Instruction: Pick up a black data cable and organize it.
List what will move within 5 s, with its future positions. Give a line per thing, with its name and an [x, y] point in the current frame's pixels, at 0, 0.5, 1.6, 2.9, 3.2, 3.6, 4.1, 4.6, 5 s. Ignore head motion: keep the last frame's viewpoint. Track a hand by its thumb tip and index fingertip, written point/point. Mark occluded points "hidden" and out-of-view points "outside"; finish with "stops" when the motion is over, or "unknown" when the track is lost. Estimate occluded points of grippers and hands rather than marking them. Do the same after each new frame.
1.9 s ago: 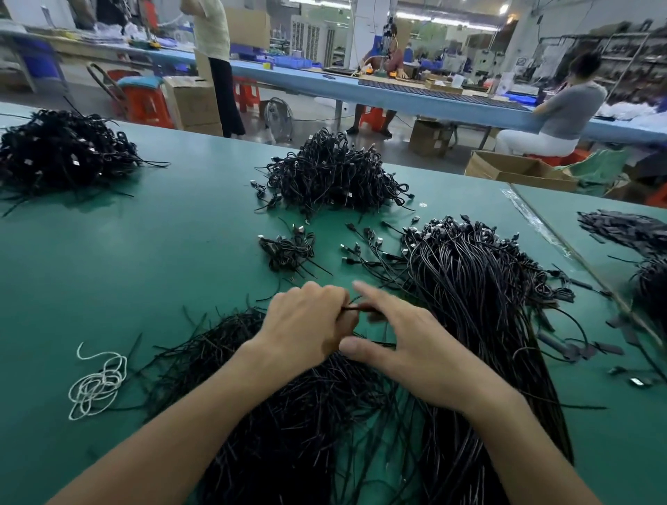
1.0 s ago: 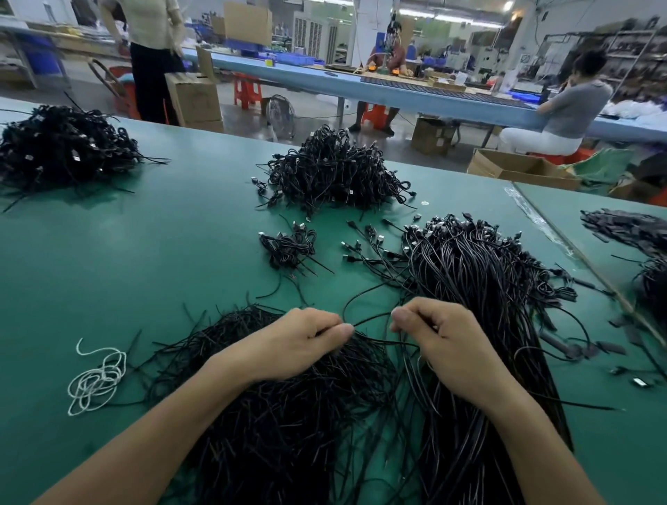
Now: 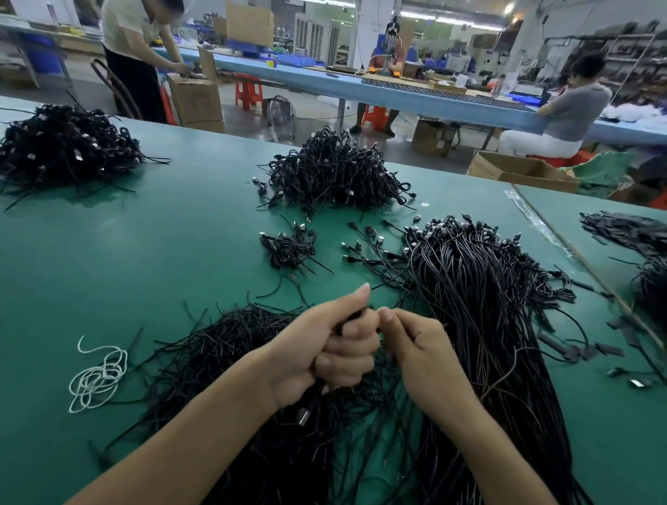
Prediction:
black USB data cable: [336, 338] [351, 363] [330, 373] [302, 310] [306, 308] [345, 329] [336, 324] [334, 376] [342, 384]
black twist tie: hidden hidden hidden hidden [386, 344] [308, 300] [336, 337] hidden hidden
left hand: [374, 284]/[351, 333] [373, 307]/[373, 369] [375, 317]/[341, 365] [308, 279]/[308, 325] [316, 282]/[304, 310] [351, 289]/[374, 306] [327, 273]/[368, 312] [364, 309]/[341, 371] [367, 424]/[360, 408]
right hand: [378, 310]/[379, 345] [364, 333]/[374, 336] [366, 339]/[376, 342] [354, 387]/[355, 384] [397, 351]/[405, 354] [355, 335]/[346, 325] [349, 346]/[347, 349] [347, 361]/[341, 367] [343, 379]/[341, 387]

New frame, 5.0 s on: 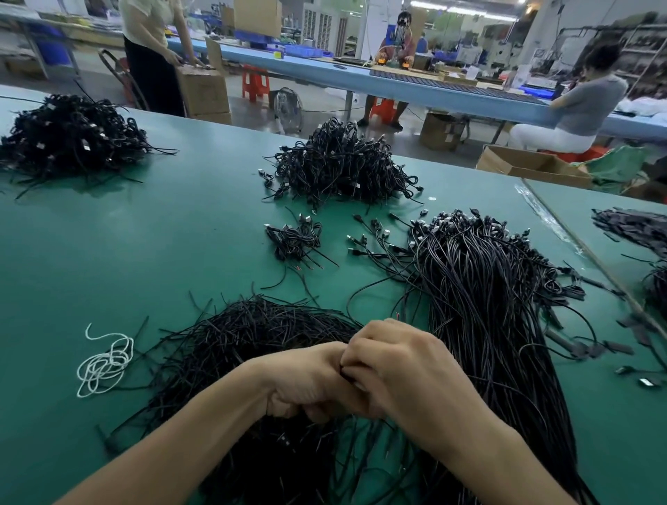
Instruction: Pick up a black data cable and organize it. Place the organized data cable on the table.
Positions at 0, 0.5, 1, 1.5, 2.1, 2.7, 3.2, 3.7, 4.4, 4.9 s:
black USB data cable: [344, 375] [352, 380] [381, 314] [358, 349] [345, 363] [343, 338] [368, 318] [335, 319] [353, 333] [304, 235]
black twist tie: hidden hidden [386, 326] [376, 344] [358, 365] [354, 345] [373, 331] [342, 321] hidden hidden
left hand: [369, 415]/[362, 399] [372, 375]/[380, 375] [385, 331]/[372, 308] [330, 300]/[359, 307] [348, 355]/[357, 349] [309, 293]/[325, 305] [386, 355]/[364, 335] [331, 277]/[356, 302] [362, 346]/[352, 325] [318, 254]/[308, 244]
right hand: [345, 370]/[343, 378] [362, 347]/[366, 351] [389, 318]/[403, 321] [365, 352]/[393, 356] [355, 365]/[377, 373] [359, 346]/[385, 361] [376, 308]/[401, 326] [342, 323]/[370, 334] [360, 344]/[381, 348] [411, 344]/[424, 325]

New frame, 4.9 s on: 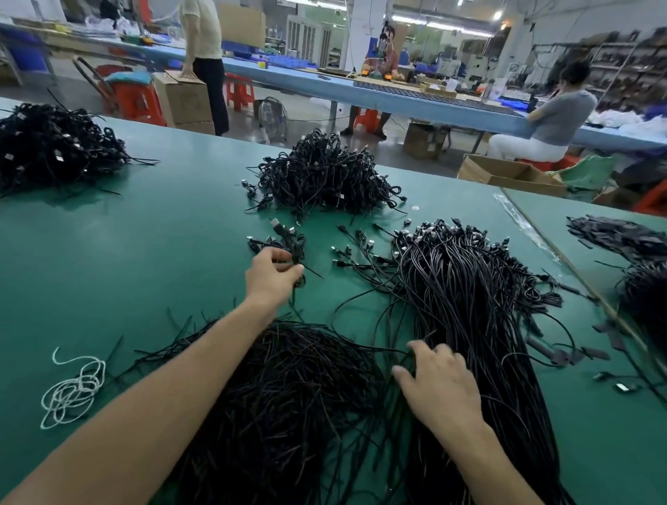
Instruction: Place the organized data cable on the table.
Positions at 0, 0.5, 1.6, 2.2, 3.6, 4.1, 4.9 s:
black USB data cable: hidden [370, 348] [360, 311] [365, 306] [328, 346] [339, 333] [323, 335]
left hand: [301, 266]/[291, 257] [308, 296]/[329, 278] [304, 260]/[277, 291] [345, 302]/[330, 318] [357, 299]/[331, 361] [348, 304]/[365, 306] [322, 293]/[343, 291]
right hand: [396, 356]/[409, 337] [402, 336]/[398, 354] [468, 328]/[458, 342] [424, 311]/[410, 332] [371, 326]/[366, 342] [367, 353]/[361, 358] [335, 374]/[351, 408]

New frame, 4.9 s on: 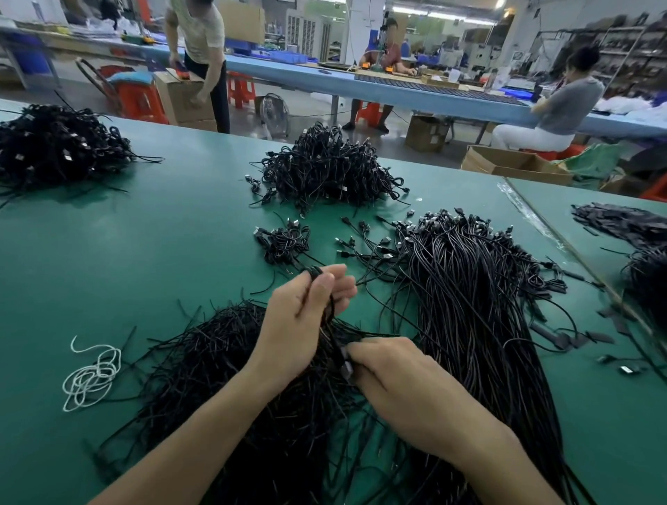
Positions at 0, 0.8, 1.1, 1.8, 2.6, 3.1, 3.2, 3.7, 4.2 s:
black USB data cable: [329, 318] [332, 361] [323, 364] [279, 317] [337, 344] [322, 317] [325, 320] [325, 377] [323, 404]
left hand: [328, 277]/[348, 276] [353, 309]/[328, 359] [340, 306]/[371, 336] [280, 285]/[282, 330] [336, 304]/[368, 295] [307, 275]/[350, 319] [311, 278]/[322, 340] [364, 318]/[346, 365] [361, 420]/[361, 406]
right hand: [342, 354]/[357, 385] [348, 332]/[353, 335] [334, 329]/[343, 333] [341, 402]/[356, 417] [340, 333]/[324, 332] [330, 338]/[328, 338] [335, 343]/[337, 348] [342, 346]/[342, 357] [337, 373]/[336, 371]

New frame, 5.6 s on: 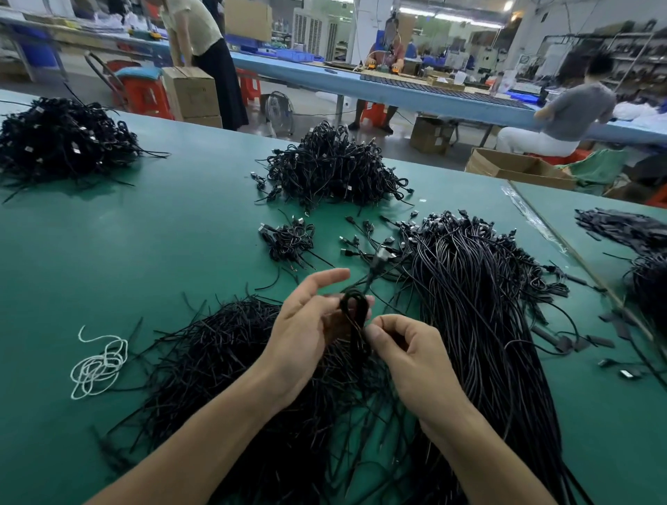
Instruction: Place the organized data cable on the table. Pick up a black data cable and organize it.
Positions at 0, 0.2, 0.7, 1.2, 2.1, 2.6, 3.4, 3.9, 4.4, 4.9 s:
black USB data cable: [356, 318] [348, 336] [374, 312] [367, 310] [375, 332] [352, 313] [303, 227] [300, 234] hidden hidden
black USB data cable: hidden hidden hidden hidden hidden hidden [374, 331] [361, 296] [394, 282] [347, 303]
left hand: [333, 299]/[354, 277] [358, 306]/[359, 309] [386, 331]/[368, 341] [366, 312]/[357, 299] [388, 347]/[358, 333] [354, 296]/[356, 309] [307, 235]/[297, 219] [373, 304]/[395, 285] [339, 300]/[310, 335] [364, 256]/[372, 307]
right hand: [364, 323]/[359, 338] [372, 321]/[365, 332] [375, 310]/[372, 311] [373, 311]/[373, 309] [375, 314]/[371, 319] [356, 319]/[353, 323] [397, 313]/[400, 308] [367, 296]/[357, 309] [469, 271]/[456, 278] [384, 319]/[383, 335]

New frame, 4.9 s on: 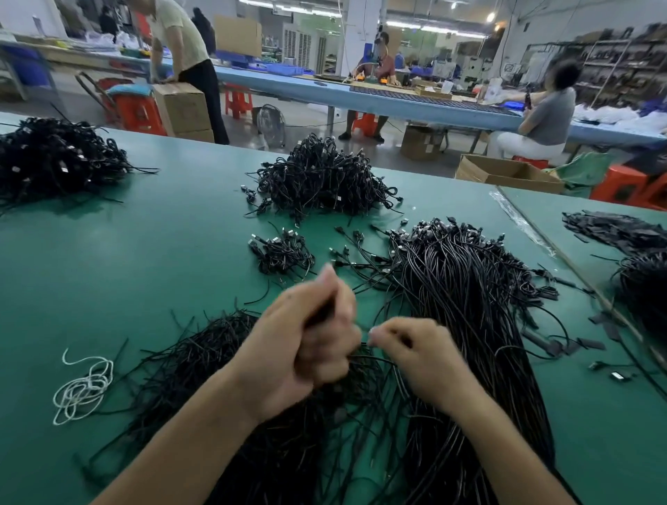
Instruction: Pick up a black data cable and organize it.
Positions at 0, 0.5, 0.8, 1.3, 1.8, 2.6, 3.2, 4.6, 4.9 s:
black USB data cable: [328, 318] [324, 323] [301, 289] [338, 336] [298, 296] [302, 312] [332, 360] [275, 309] [300, 328]
left hand: [339, 271]/[348, 322] [301, 254]/[330, 264] [256, 221]/[293, 219] [342, 307]/[341, 340] [291, 237]/[312, 264] [303, 248]/[322, 278] [357, 318]/[339, 375] [281, 284]/[272, 325] [311, 305]/[311, 328]
right hand: [370, 331]/[369, 347] [370, 336]/[372, 354] [376, 343]/[380, 362] [360, 345]/[363, 370] [345, 333]/[335, 361] [335, 343]/[322, 362] [345, 344]/[358, 347] [335, 385]/[339, 392] [362, 313]/[364, 319]

